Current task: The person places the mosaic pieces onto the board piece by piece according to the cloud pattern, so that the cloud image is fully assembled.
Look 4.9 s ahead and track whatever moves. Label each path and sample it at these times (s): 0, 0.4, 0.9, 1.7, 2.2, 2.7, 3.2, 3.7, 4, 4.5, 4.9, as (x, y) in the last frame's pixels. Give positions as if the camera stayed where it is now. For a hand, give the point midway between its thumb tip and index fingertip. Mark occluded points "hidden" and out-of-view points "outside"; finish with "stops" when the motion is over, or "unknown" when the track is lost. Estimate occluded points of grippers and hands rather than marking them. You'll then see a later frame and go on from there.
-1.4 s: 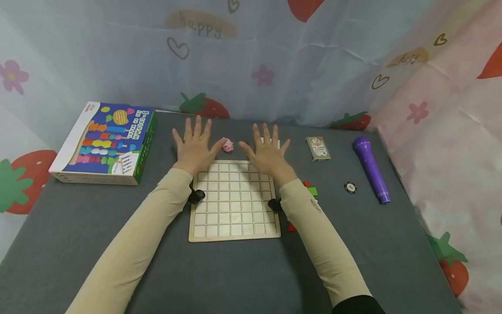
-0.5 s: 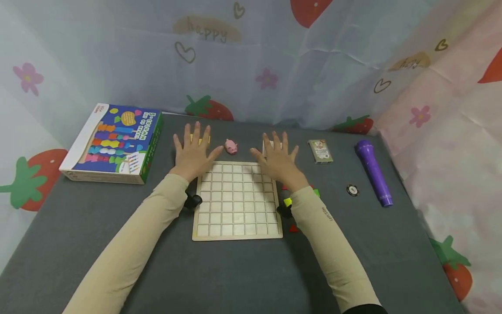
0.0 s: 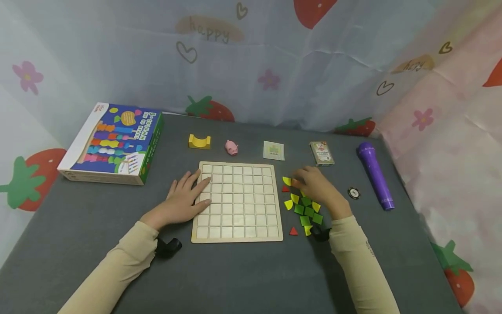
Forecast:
yellow quarter-circle tile: (286, 181) (286, 180) (286, 178) (237, 175) (227, 177) stops
right hand: (285, 178) (280, 177) (277, 178) (234, 177) (224, 177) (225, 178) (225, 178) (249, 168) (272, 169) (289, 180) (289, 182)

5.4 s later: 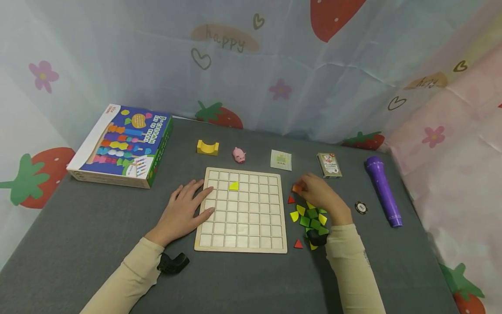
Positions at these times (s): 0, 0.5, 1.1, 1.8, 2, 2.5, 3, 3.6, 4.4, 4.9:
orange square tile: (296, 188) (267, 181) (247, 184) stops
yellow quarter-circle tile: (311, 206) (311, 206) (311, 206) (311, 206) (311, 206) (311, 206) (311, 206) (310, 202) (278, 186) (258, 187)
right hand: (289, 187) (265, 181) (245, 184) (243, 185) (242, 186) (260, 181) (301, 197) (302, 200) (273, 184) (255, 184)

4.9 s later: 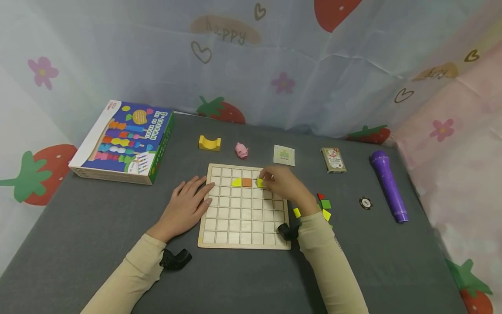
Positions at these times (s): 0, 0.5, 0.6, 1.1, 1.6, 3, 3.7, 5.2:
yellow quarter-circle tile: hidden hidden hidden hidden hidden (305, 204) (274, 192) (267, 193)
right hand: (257, 180) (254, 182) (254, 182) (253, 182) (257, 181) (296, 199) (272, 188) (265, 194)

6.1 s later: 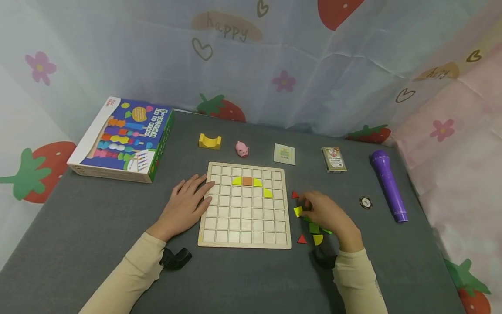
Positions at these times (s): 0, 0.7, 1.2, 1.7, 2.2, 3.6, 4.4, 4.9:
yellow quarter-circle tile: (298, 211) (295, 208) (277, 204) (270, 203) stops
right hand: (293, 205) (287, 208) (272, 202) (265, 203) (264, 201) (318, 206) (316, 208) (311, 205)

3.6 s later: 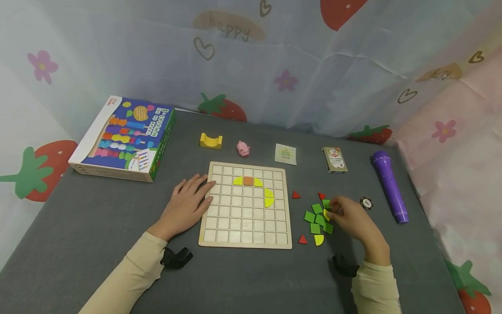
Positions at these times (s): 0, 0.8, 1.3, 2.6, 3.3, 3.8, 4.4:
yellow quarter-circle tile: (327, 215) (326, 212) (323, 209) (231, 186) (226, 189) stops
right hand: (319, 206) (316, 208) (312, 206) (227, 187) stops

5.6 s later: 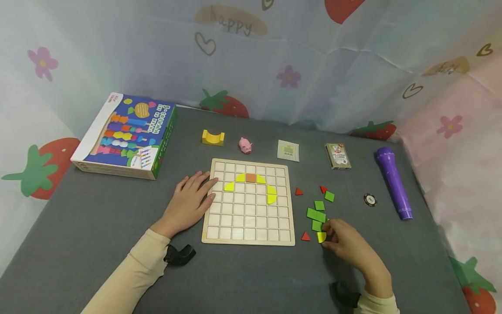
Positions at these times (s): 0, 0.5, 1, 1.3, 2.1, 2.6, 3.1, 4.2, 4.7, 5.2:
yellow quarter-circle tile: (322, 236) (311, 231) (308, 223) (292, 210) (233, 197) stops
right hand: (314, 232) (303, 227) (301, 221) (285, 208) (231, 196) (227, 196) (227, 196) (316, 190) (318, 197) (317, 197)

